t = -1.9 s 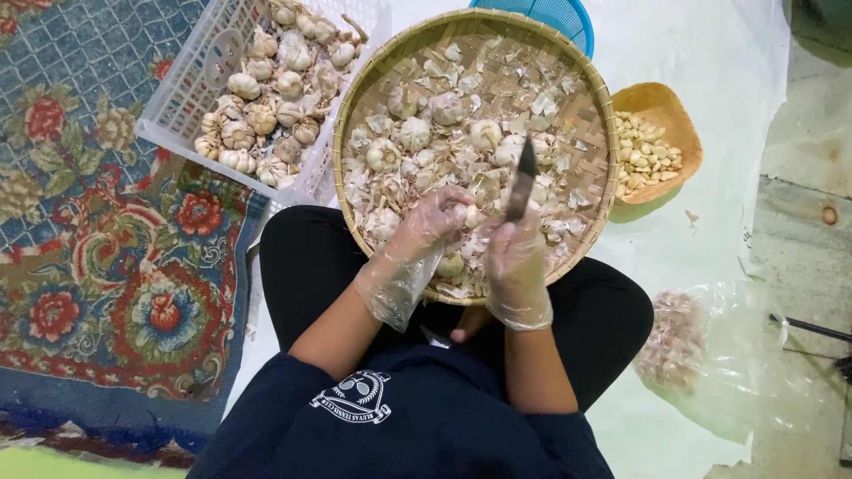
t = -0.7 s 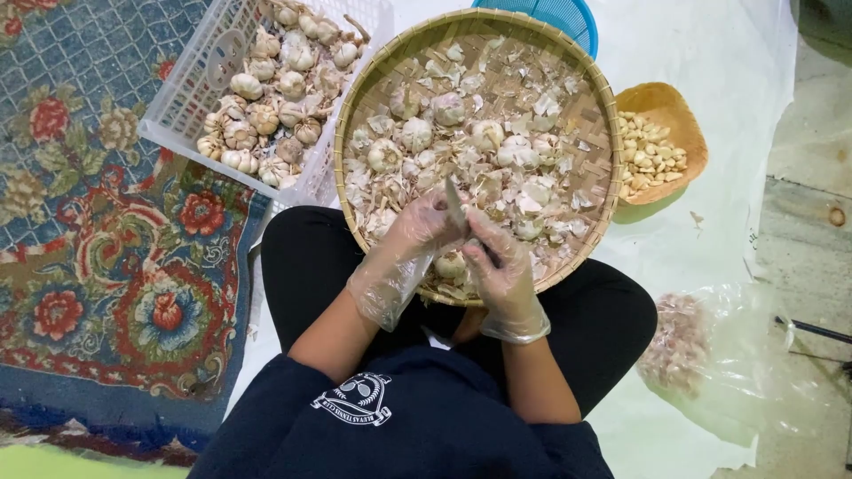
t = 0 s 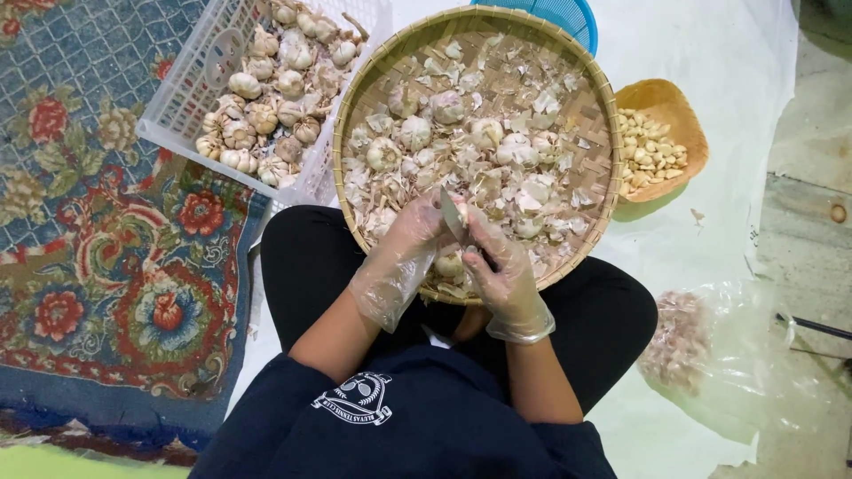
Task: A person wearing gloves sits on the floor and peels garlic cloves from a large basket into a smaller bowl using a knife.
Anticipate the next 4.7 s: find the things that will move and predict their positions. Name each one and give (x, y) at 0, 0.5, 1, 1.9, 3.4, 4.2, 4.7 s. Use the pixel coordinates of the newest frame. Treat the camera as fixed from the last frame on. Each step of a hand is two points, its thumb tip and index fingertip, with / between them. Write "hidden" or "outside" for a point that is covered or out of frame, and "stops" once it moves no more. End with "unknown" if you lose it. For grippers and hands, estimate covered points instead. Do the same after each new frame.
kitchen knife with black handle: (463, 234) (473, 228) (475, 238) (466, 243) (474, 245) (483, 242) (472, 246)
right hand: (461, 258)/(466, 213) (480, 250)/(477, 216) (471, 262)/(476, 210) (460, 266)/(457, 213) (476, 263)/(467, 219) (484, 263)/(487, 218) (467, 266)/(464, 216)

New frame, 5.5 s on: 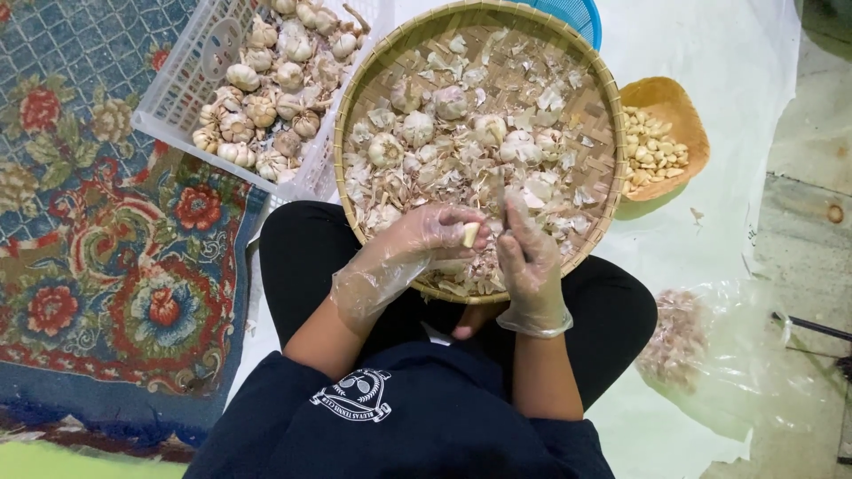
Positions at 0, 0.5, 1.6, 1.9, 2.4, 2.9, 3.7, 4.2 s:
kitchen knife with black handle: (506, 224) (472, 244) (462, 234) (466, 227) (506, 232) (473, 242) (473, 236) (482, 234)
pale garlic clove: (470, 234) (464, 215) (461, 211) (453, 211) (464, 224) stops
left hand: (467, 227)/(482, 220) (463, 221)/(471, 206) (477, 225)/(461, 213) (465, 225)/(457, 214) (464, 232)/(470, 217) (464, 226)/(464, 219) (475, 228)/(478, 218) (469, 226)/(477, 210)
right hand: (503, 244)/(508, 202) (475, 262)/(480, 206) (462, 259)/(469, 216) (471, 254)/(472, 218) (495, 254)/(507, 205) (469, 265)/(474, 221) (474, 262)/(479, 217) (486, 258)/(488, 220)

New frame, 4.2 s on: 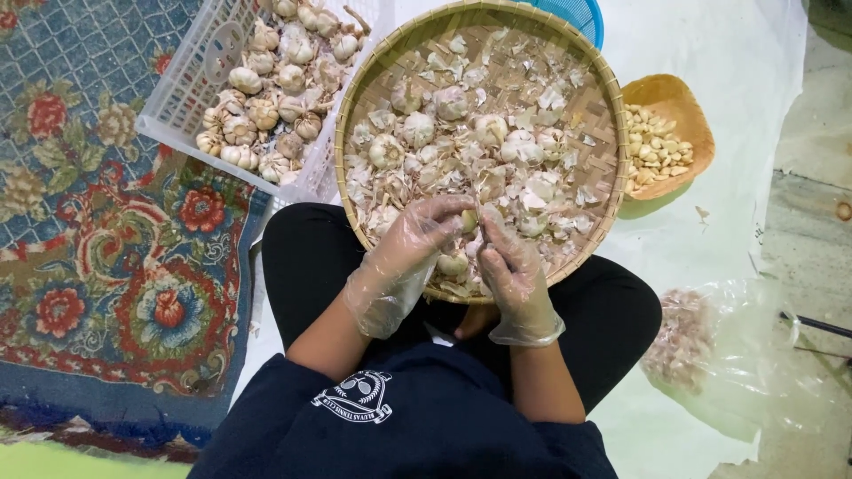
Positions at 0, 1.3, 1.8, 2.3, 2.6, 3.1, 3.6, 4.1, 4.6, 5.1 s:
kitchen knife with black handle: (483, 234) (496, 236) (499, 236) (466, 238) (478, 231) (490, 227) (495, 236) (494, 212) (633, 184) (577, 157)
left hand: (469, 226)/(478, 210) (468, 218)/(480, 211) (463, 237)/(472, 215) (477, 231)/(474, 223) (481, 223)/(484, 211) (466, 228)/(479, 204) (460, 224)/(466, 202) (491, 235)/(488, 219) (463, 238)/(462, 216) (468, 253)/(453, 247)
right hand: (487, 258)/(489, 220) (499, 253)/(499, 214) (495, 260)/(507, 208) (471, 264)/(470, 220) (481, 254)/(482, 210) (494, 256)/(501, 216) (496, 259)/(509, 210) (496, 221)/(474, 219) (630, 158)/(632, 154) (568, 177)/(574, 179)

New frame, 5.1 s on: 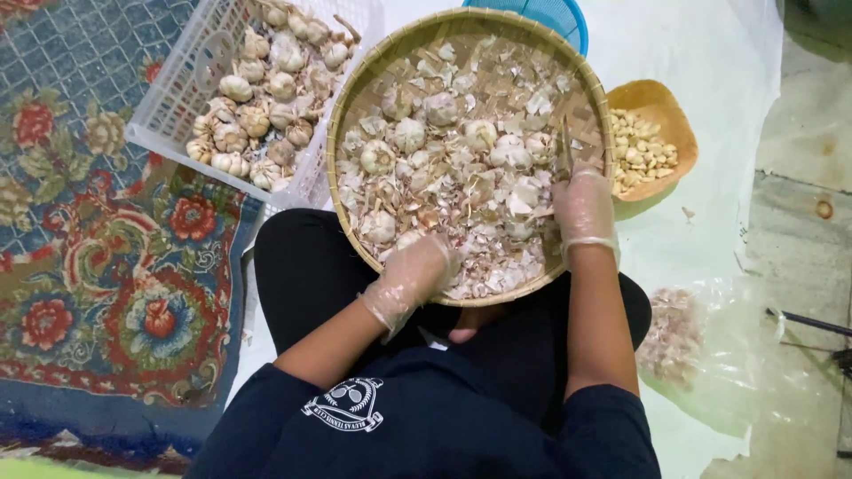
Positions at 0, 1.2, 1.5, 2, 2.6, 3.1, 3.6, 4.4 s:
kitchen knife with black handle: (568, 166) (509, 207) (446, 230) (421, 223) (511, 214) (501, 225) (505, 229) (477, 219)
garlic clove with tan skin: hidden (422, 215) (433, 216) (450, 216) (474, 217) (467, 219) (464, 215) (459, 214)
left hand: (461, 262)/(447, 256) (401, 192)/(389, 166) (407, 197)/(397, 171) (402, 200)/(389, 169) (463, 237)/(466, 212) (478, 229)/(482, 219) (460, 214)/(464, 205) (466, 220)/(465, 213)
right hand: (559, 186)/(565, 188) (475, 224)/(480, 225) (444, 254)/(451, 242) (419, 234)/(418, 227) (482, 210)/(485, 203) (471, 223)/(472, 219) (515, 211)/(496, 222) (468, 240)/(464, 214)

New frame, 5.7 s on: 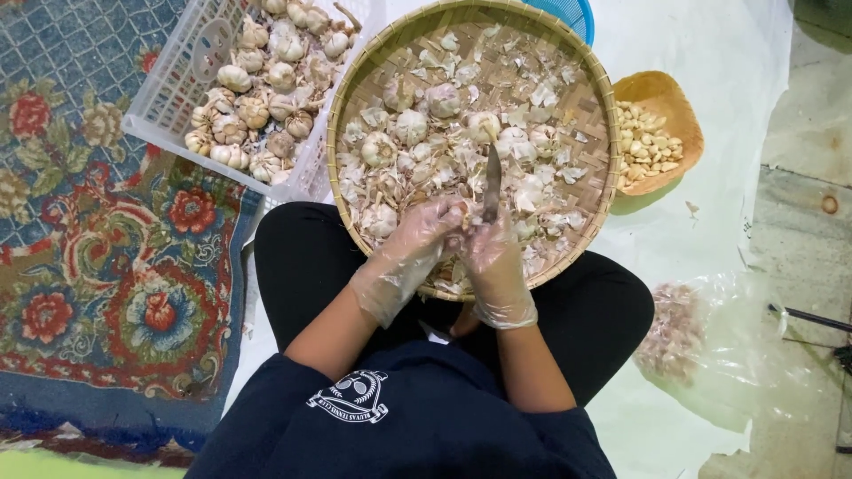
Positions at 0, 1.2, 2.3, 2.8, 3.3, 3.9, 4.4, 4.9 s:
kitchen knife with black handle: (490, 210) (505, 210) (470, 218) (464, 214) (474, 213) (461, 211) (483, 207) (466, 217)
left hand: (467, 207)/(470, 209) (468, 209)/(467, 206) (451, 204)/(438, 204) (450, 194)/(446, 199) (475, 209)/(464, 201) (463, 201)/(451, 199) (461, 207)/(452, 204) (460, 200)/(445, 198)
right hand: (477, 224)/(475, 187) (498, 222)/(510, 167) (454, 234)/(465, 208) (460, 235)/(462, 199) (466, 239)/(474, 200) (459, 238)/(463, 218) (480, 231)/(478, 210) (465, 238)/(462, 242)

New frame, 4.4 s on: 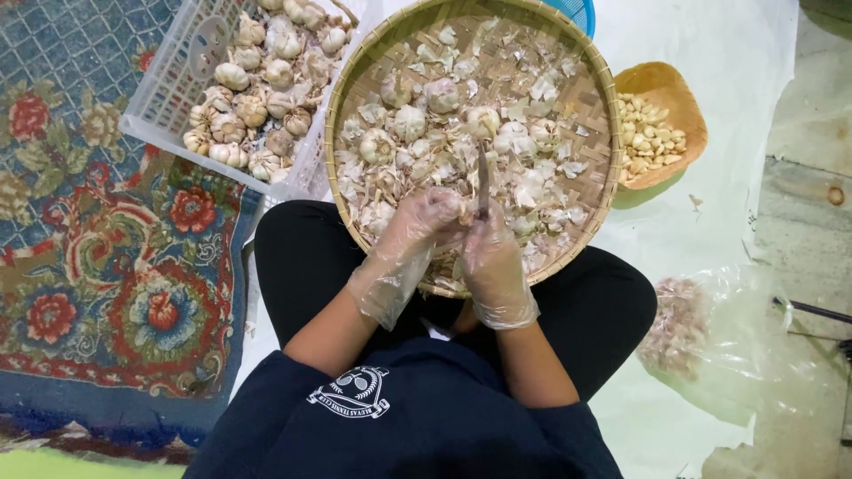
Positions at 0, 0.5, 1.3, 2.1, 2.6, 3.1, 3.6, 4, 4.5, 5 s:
kitchen knife with black handle: (483, 208) (466, 217) (452, 201) (485, 215) (478, 217) (484, 216) (498, 213) (481, 218) (474, 217) (469, 219)
garlic clove with tan skin: (462, 210) (452, 208) (443, 198) (459, 202) (461, 201) (463, 212) (449, 200) (450, 198) (452, 211) (449, 210)
left hand: (461, 207)/(452, 205) (459, 200)/(445, 198) (462, 195)/(450, 190) (460, 212)/(459, 191) (469, 209)/(463, 194) (473, 221)/(471, 206) (458, 210)/(453, 189) (458, 212)/(452, 191) (453, 221)/(459, 200) (453, 207)/(459, 199)
right hand: (480, 231)/(478, 211) (466, 238)/(462, 242) (444, 229)/(458, 195) (474, 231)/(483, 195) (471, 237)/(480, 183) (468, 241)/(466, 207) (496, 214)/(492, 213) (475, 228)/(478, 188) (470, 243)/(462, 208) (461, 240)/(467, 196)

